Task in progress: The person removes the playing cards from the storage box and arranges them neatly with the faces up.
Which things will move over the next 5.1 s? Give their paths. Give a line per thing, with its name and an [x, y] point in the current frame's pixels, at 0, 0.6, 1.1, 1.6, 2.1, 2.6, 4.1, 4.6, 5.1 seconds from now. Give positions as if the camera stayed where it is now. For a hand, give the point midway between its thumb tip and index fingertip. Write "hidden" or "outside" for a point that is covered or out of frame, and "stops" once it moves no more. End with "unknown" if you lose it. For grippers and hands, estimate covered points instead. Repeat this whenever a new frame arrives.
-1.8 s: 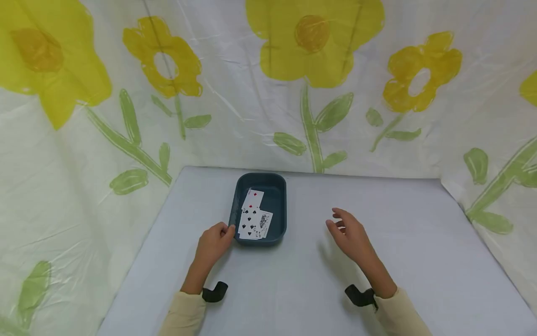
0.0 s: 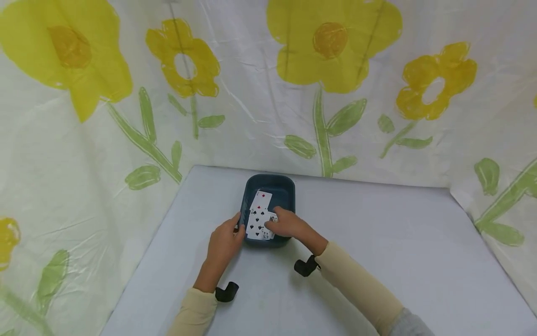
five of spades playing card: [258, 224] [258, 224] [255, 219] [254, 219] [254, 218] [254, 212] [270, 202] [298, 193] [311, 205]
right hand: [267, 216] [262, 219] [259, 216] [260, 214] [258, 214] [256, 216] [274, 199] [302, 192] [315, 202]

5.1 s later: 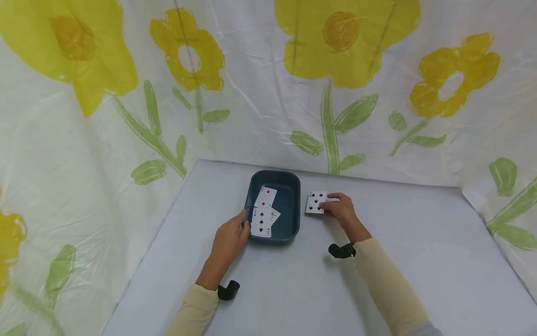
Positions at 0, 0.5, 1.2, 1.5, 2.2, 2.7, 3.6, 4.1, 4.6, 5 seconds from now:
right hand: [321, 200] [321, 203] [326, 205] [324, 203] [303, 194] [282, 201] [266, 211] stops

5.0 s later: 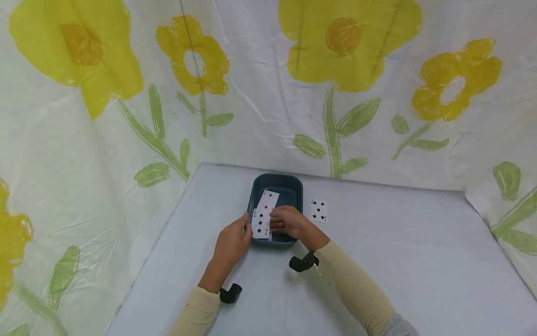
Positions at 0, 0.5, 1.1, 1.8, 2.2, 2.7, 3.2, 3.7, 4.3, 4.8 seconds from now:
three of spades playing card: [261, 223] [261, 223] [260, 222] [263, 221] [265, 218] [272, 211] [294, 207] [323, 209] [339, 214] [345, 216]
right hand: [267, 213] [263, 219] [261, 220] [264, 218] [266, 214] [275, 207] [297, 203] [326, 206] [341, 211] [349, 214]

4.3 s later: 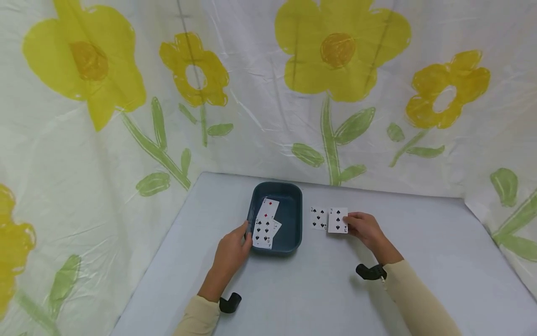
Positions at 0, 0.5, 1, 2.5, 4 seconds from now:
right hand: [341, 218] [348, 220] [349, 219] [342, 213] [276, 213]

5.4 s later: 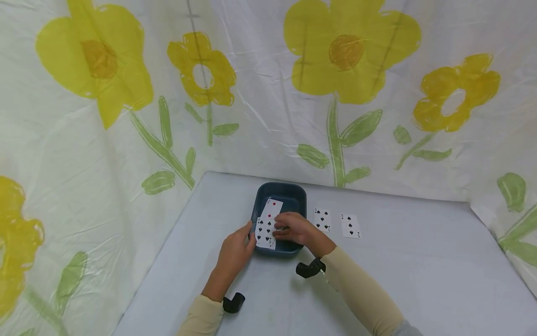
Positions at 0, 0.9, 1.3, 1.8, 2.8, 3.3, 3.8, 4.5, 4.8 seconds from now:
six of spades playing card: [265, 233] [265, 231] [266, 230] [265, 231] [271, 224] [281, 220] [302, 216] [329, 220] [340, 222]
right hand: [272, 219] [270, 222] [269, 222] [268, 224] [274, 217] [284, 213] [306, 211] [334, 214] [344, 217]

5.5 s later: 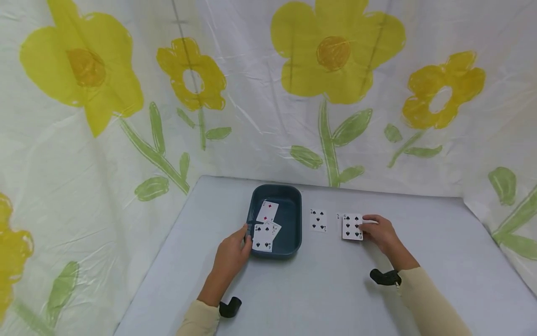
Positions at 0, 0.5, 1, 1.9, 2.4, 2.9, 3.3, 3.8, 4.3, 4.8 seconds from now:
six of spades playing card: [352, 227] [365, 228] [370, 228] stops
right hand: [358, 223] [370, 225] [376, 224] [384, 224] [369, 215] [333, 210] [308, 208] [286, 215] [274, 221] [268, 223]

